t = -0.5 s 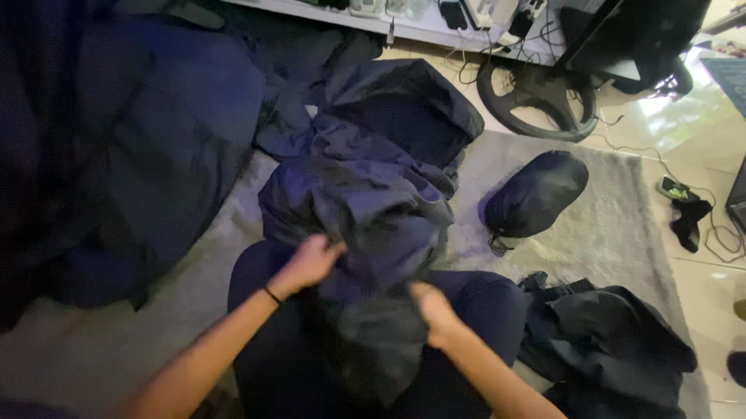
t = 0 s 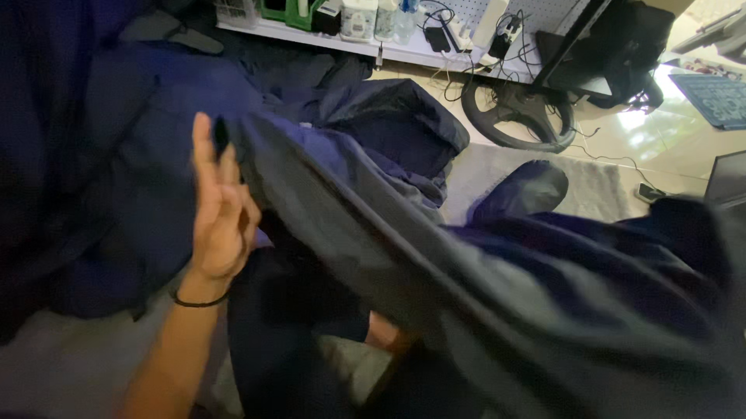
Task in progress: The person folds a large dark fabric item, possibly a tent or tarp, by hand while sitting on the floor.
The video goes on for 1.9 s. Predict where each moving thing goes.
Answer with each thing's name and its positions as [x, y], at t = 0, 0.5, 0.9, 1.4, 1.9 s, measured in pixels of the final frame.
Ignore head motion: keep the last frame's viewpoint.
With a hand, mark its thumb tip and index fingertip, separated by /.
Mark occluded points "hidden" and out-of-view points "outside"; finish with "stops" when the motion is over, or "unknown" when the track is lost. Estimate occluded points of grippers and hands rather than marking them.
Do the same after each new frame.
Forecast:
large dark fabric cover: [408, 244] [391, 251] [357, 266] [335, 272] [416, 290]
left hand: [239, 186]/[218, 140] [383, 354]/[388, 342] [316, 356]/[337, 329] [215, 340]/[236, 325] [159, 386]/[160, 379]
right hand: [674, 272]/[626, 296] [463, 309]/[479, 290] [463, 287]/[464, 289] [431, 275]/[428, 276] unknown

